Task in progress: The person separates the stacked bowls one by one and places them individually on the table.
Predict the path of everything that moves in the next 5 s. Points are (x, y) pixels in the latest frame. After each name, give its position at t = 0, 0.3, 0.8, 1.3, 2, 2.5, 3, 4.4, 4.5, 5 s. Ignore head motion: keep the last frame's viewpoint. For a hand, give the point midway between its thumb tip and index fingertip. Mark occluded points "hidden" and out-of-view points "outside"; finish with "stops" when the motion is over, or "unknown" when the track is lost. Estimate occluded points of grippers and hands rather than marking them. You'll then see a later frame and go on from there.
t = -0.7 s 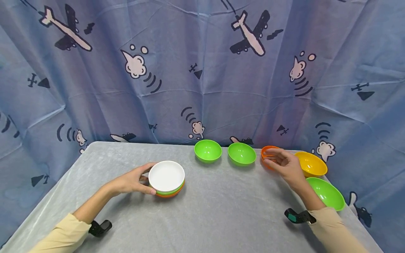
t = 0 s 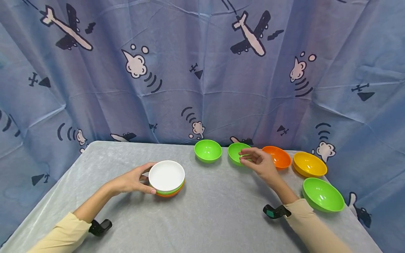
white bowl: (167, 176) (167, 176) (167, 176) (167, 176) (167, 176) (167, 176) (167, 176) (178, 165) (179, 164) (189, 163)
green bowl: (167, 192) (167, 192) (167, 192) (167, 192) (167, 192) (166, 192) (164, 192) (164, 182) stops
right hand: (248, 157) (235, 157) (215, 160) (200, 164) (187, 167) (179, 175) (177, 174) (189, 164) (191, 163) (200, 161)

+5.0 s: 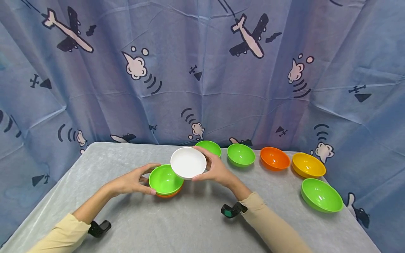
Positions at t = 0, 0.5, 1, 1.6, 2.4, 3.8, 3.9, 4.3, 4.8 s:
white bowl: (189, 163) (197, 163) (204, 164) (220, 168) (241, 170) (271, 181) (273, 182) (278, 184) (279, 186)
right hand: (199, 162) (207, 162) (215, 164) (229, 166) (250, 169) (280, 180) (281, 180) (285, 182) (288, 183)

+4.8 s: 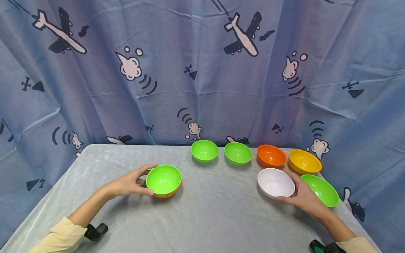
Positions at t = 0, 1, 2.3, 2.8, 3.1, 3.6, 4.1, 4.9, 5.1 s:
right hand: (285, 180) (285, 176) (286, 170) (274, 168) (263, 167) (246, 164) (232, 163) (211, 164) (205, 164)

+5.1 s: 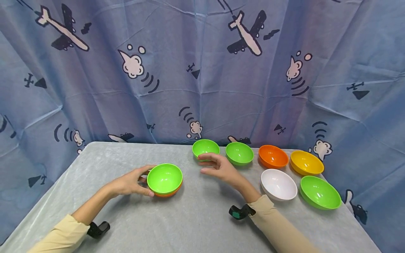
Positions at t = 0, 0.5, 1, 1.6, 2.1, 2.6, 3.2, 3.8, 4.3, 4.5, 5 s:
green bowl: (165, 179) (165, 179) (165, 179) (165, 179) (165, 179) (164, 178) (165, 177) (166, 171) (171, 168) (174, 166) (186, 164)
orange bowl: (166, 195) (166, 196) (165, 196) (164, 195) (163, 195) (163, 195) (163, 195) (164, 191) (164, 187) (164, 186) (165, 182)
right hand: (207, 164) (196, 167) (187, 171) (177, 175) (176, 176) (176, 176) (176, 175) (178, 169) (182, 166) (184, 165) (196, 162)

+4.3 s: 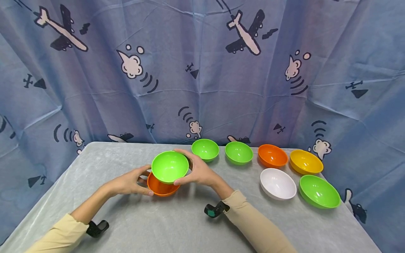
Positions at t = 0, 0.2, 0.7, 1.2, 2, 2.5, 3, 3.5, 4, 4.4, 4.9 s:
green bowl: (170, 167) (173, 166) (185, 163) (196, 164) (209, 168) (216, 171) (226, 176) (232, 179) (236, 180) stops
right hand: (181, 165) (183, 165) (195, 162) (206, 163) (219, 166) (226, 169) (236, 174) (242, 177) (245, 178) stops

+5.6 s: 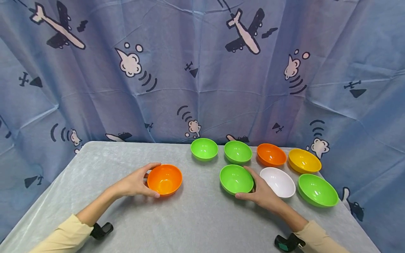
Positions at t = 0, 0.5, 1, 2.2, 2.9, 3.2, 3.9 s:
orange bowl: (165, 180) (166, 177) (170, 176) (189, 178) (198, 181) stops
left hand: (167, 178) (168, 176) (173, 175) (192, 175) (201, 178) (201, 178) (194, 175)

